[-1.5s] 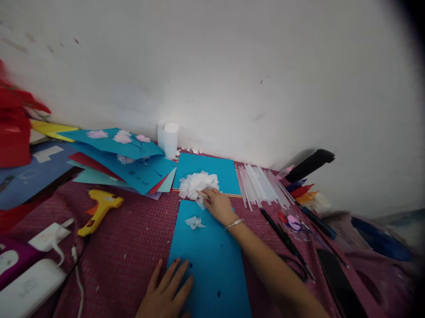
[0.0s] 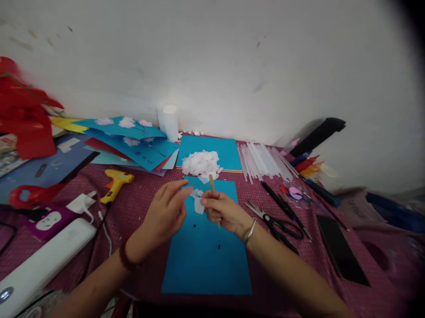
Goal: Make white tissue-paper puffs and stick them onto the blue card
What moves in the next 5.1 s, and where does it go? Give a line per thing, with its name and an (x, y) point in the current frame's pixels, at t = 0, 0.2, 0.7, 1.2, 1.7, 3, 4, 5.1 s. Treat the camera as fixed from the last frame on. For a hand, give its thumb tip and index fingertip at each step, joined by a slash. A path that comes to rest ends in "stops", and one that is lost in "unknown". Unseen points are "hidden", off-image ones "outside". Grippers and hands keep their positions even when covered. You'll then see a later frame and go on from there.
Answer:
pointed wooden stick: (214, 200) (213, 206) (225, 198) (217, 193) (219, 191) (217, 197) (224, 195) (218, 199)
white tissue-paper square: (199, 205) (197, 208) (184, 174) (183, 179) (198, 198) (197, 194) stops
left hand: (187, 203)/(196, 193) (190, 213)/(202, 214) (185, 172)/(182, 173) (185, 177)/(182, 179) (198, 196)/(198, 199) (189, 196)/(197, 195) (196, 190)/(197, 192) (195, 190)/(197, 191)
right hand: (200, 201)/(206, 201) (197, 207)/(202, 208) (227, 187)/(219, 196) (212, 191)/(210, 192) (214, 190)/(211, 190) (215, 195)/(210, 197) (221, 191)/(216, 194) (215, 197)/(210, 199)

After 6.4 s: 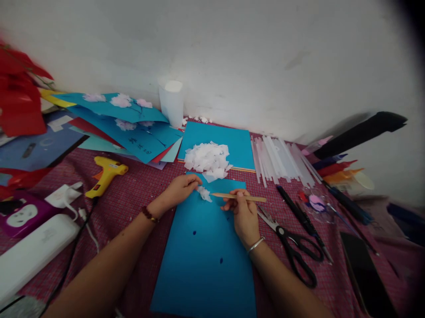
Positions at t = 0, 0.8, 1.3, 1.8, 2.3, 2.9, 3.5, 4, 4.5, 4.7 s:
pointed wooden stick: (239, 197) (243, 194) (238, 198) (218, 224) (230, 228) (222, 229) (207, 222) (213, 215) (217, 212) (219, 207)
white tissue-paper square: hidden (210, 173) (187, 187) (202, 226) (206, 228) (202, 228) (185, 175) (188, 181) (193, 186) (200, 189)
left hand: (197, 184)/(202, 186) (209, 173)/(209, 173) (190, 190)/(184, 192) (196, 227)/(199, 233) (184, 239)/(197, 238) (206, 233)/(203, 232) (187, 179)/(181, 182) (186, 184)/(187, 185) (189, 188)/(191, 192) (196, 192)/(199, 195)
right hand: (239, 192)/(232, 194) (244, 188)/(236, 192) (239, 193)/(232, 195) (208, 231)/(208, 233) (215, 225)/(218, 233) (211, 228)/(211, 238) (205, 227)/(196, 224) (208, 217)/(202, 213) (213, 210)/(207, 209) (215, 211)/(209, 207)

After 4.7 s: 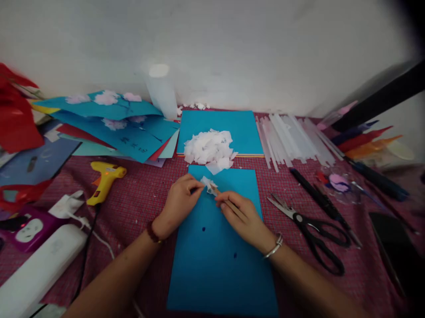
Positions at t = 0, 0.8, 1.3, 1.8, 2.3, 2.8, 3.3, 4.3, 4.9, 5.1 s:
pointed wooden stick: (227, 202) (222, 171) (217, 175) (225, 169) (239, 174) (232, 178) (230, 174) (246, 199) (252, 198) (254, 201)
left hand: (201, 188)/(204, 191) (202, 191)/(207, 193) (202, 190)/(207, 192) (198, 187)/(204, 189) (195, 186)/(201, 186) (195, 187)/(201, 187) (195, 187)/(201, 188) (198, 175)/(199, 178) (211, 167)/(215, 169) (197, 169)/(201, 169)
right hand: (223, 206)/(216, 203) (215, 173)/(210, 181) (212, 176)/(208, 180) (222, 167)/(216, 174) (239, 168)/(234, 173) (230, 172)/(227, 178) (227, 169)/(225, 174) (244, 194)/(239, 198) (250, 195)/(243, 198) (250, 198)/(243, 200)

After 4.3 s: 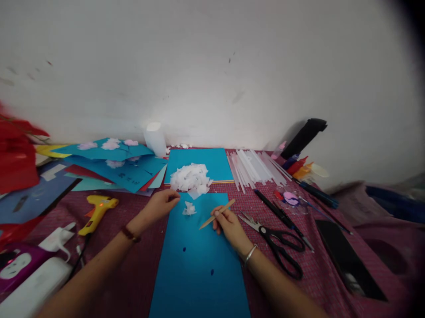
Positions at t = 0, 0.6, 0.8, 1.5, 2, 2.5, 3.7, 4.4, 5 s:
pointed wooden stick: (217, 215) (222, 213) (222, 215) (201, 225) (208, 220) (212, 218) (212, 213) (209, 222) (205, 224)
white tissue-paper square: hidden hidden (185, 189) (168, 200) (175, 212) (180, 213) (188, 215) stops
left hand: (181, 198)/(182, 202) (192, 192)/(195, 193) (179, 193)/(182, 193) (171, 203)/(168, 199) (174, 210)/(175, 210) (181, 208)/(179, 212) (186, 212)/(190, 208) (187, 212)/(190, 207) (184, 219)/(185, 216)
right hand: (215, 210)/(213, 215) (219, 210)/(216, 214) (218, 212)/(215, 215) (199, 226)/(194, 225) (204, 218)/(199, 218) (210, 214)/(205, 217) (208, 211)/(203, 211) (202, 223)/(196, 218) (200, 223)/(194, 220)

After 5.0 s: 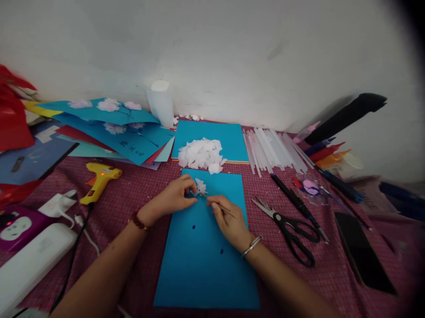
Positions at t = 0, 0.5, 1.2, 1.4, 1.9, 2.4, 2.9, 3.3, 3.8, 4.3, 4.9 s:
pointed wooden stick: (218, 206) (222, 205) (232, 202) (228, 200) (225, 196) (242, 193) (240, 193) (239, 194) (241, 193) (257, 189) (265, 189)
white tissue-paper square: hidden hidden hidden hidden hidden hidden hidden hidden (213, 159) (225, 169) (235, 178)
left hand: (194, 198)/(195, 195) (195, 189)/(194, 192) (195, 188)/(195, 192) (196, 186)/(197, 190) (196, 187)/(197, 190) (206, 168)/(210, 169) (208, 161)/(211, 162) (212, 163)/(213, 166) (215, 156)/(212, 160) (217, 173)/(219, 172) (235, 182)/(234, 185)
right hand: (213, 205)/(206, 200) (218, 204)/(211, 201) (227, 199)/(219, 199) (226, 197)/(218, 198) (222, 193)/(215, 193) (244, 188)/(234, 190) (241, 189)/(232, 192) (241, 189)/(231, 192) (242, 189)/(232, 190) (259, 188)/(249, 185) (256, 187)/(257, 183)

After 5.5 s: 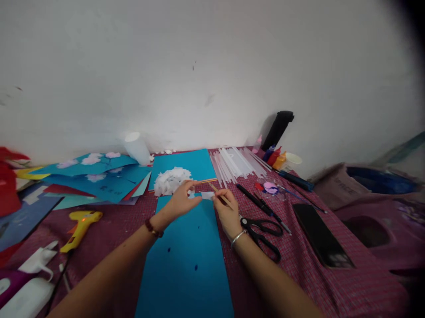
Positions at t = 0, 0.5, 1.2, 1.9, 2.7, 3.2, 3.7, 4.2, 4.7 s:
pointed wooden stick: (220, 195) (200, 210) (193, 208) (195, 206) (199, 210) (195, 208) (201, 207) (204, 210) (199, 214)
white tissue-paper square: (195, 195) (151, 198) (161, 224) (174, 213) (173, 223) (166, 223) (175, 214) (174, 219) (176, 215)
white tissue-paper square: (208, 195) (192, 197) stops
left hand: (198, 197)/(201, 185) (152, 198)/(149, 199) (164, 220)/(164, 217) (173, 214)/(174, 216) (165, 225)/(173, 223) (164, 219)/(168, 221) (171, 214)/(174, 202) (172, 222)/(177, 213) (171, 216)/(172, 217)
right hand: (214, 197)/(217, 197) (198, 206)/(192, 210) (189, 207)/(184, 209) (193, 205)/(187, 207) (195, 209)/(190, 211) (191, 207)/(186, 210) (196, 205)/(191, 208) (199, 208)/(194, 209) (194, 213)/(188, 218)

